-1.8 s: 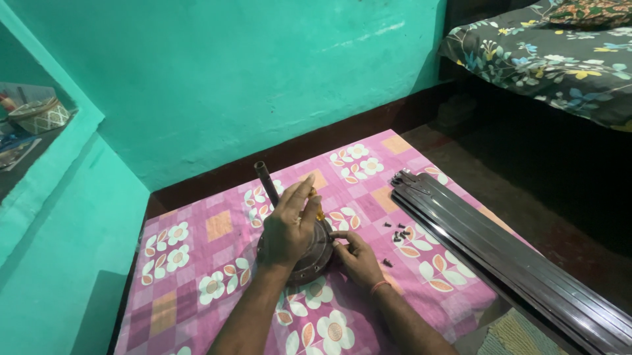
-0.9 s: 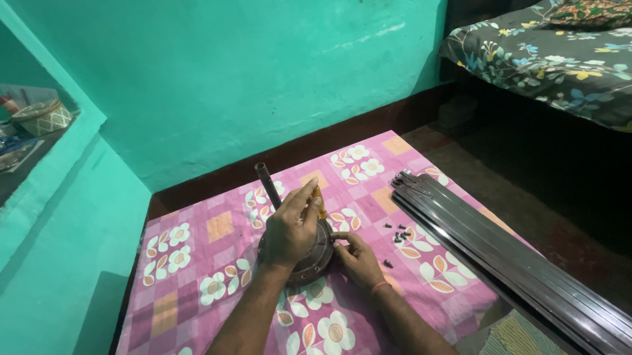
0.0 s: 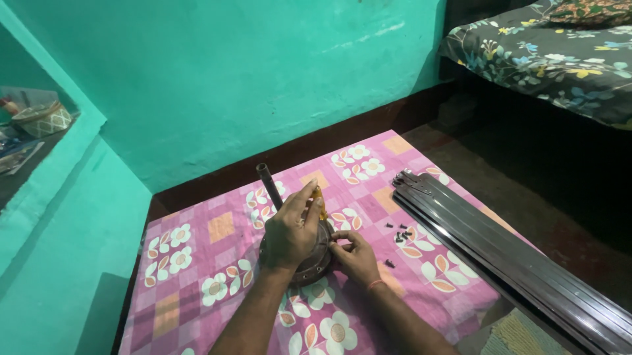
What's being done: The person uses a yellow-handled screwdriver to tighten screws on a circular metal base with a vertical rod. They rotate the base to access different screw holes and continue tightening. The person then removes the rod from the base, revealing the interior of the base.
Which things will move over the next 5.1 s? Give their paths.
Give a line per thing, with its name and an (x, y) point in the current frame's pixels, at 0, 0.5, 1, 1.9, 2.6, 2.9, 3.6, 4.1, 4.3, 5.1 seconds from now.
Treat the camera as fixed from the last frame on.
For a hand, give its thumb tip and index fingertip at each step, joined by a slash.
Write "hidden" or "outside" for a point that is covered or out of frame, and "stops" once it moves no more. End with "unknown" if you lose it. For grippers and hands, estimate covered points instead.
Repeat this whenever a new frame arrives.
yellow-handled screwdriver: (322, 211) (321, 211) (320, 212) (307, 220) (295, 232) (274, 242) (244, 248) stops
small dark screw: (331, 243) (332, 241) (330, 242) (387, 228) hidden hidden hidden hidden hidden hidden
left hand: (319, 199)/(314, 182) (318, 201)/(311, 183) (317, 199)/(314, 183) (298, 207)/(293, 192) (283, 219)/(278, 204) (256, 229)/(249, 213) (230, 236)/(222, 221) stops
right hand: (332, 245)/(332, 237) (332, 243)/(332, 236) (332, 245)/(330, 238) (391, 235)/(391, 231) (392, 257)/(392, 255) (371, 246)/(368, 244) (340, 228)/(336, 235) (333, 234)/(332, 243) (335, 236)/(332, 249) (337, 234)/(338, 253)

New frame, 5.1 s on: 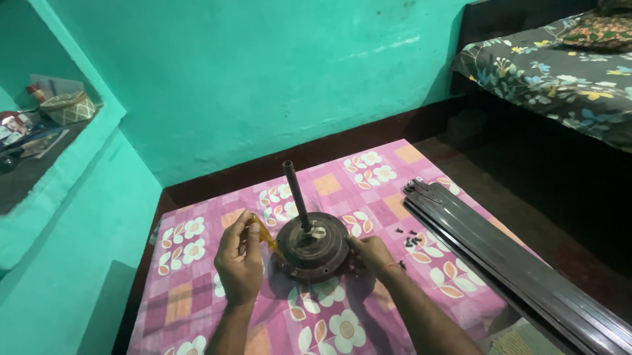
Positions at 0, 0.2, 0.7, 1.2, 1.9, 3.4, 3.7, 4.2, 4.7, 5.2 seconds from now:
yellow-handled screwdriver: (269, 240) (272, 240) (283, 241) (296, 240) (328, 222) (339, 214) (338, 215) (340, 215) (349, 215) (349, 214)
left hand: (255, 228)/(249, 214) (257, 227)/(251, 212) (271, 229)/(264, 213) (283, 228)/(278, 213) (318, 217)/(316, 199) (335, 205)/(330, 192) (333, 205)/(328, 192) (336, 206)/(329, 194) (352, 203)/(342, 196) (348, 205)/(345, 189)
right hand: (350, 235)/(350, 254) (349, 246)/(350, 265) (345, 256)/(347, 266) (351, 250)/(353, 239) stops

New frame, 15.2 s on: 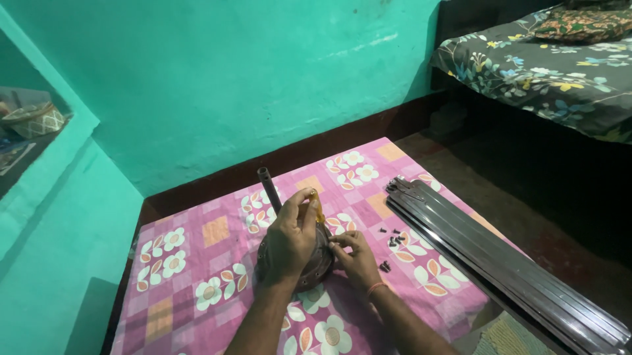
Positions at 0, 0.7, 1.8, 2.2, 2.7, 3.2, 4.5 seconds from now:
yellow-handled screwdriver: (320, 215) (328, 225) (223, 278) (228, 281) (243, 288) (246, 286) (249, 286)
round metal base with vertical rod: (296, 254) (297, 259) (283, 258) (282, 259) stops
small dark screw: (330, 242) (382, 264) hidden hidden hidden hidden hidden
left hand: (314, 203)/(309, 191) (318, 214)/(313, 202) (194, 285)/(179, 270) (204, 297)/(195, 285) (226, 312)/(214, 305) (229, 313)/(218, 304) (232, 315)/(220, 306)
right hand: (332, 246)/(330, 244) (385, 261)/(385, 263) (287, 259)/(298, 231) (291, 248)/(291, 234) (294, 246)/(285, 234) stops

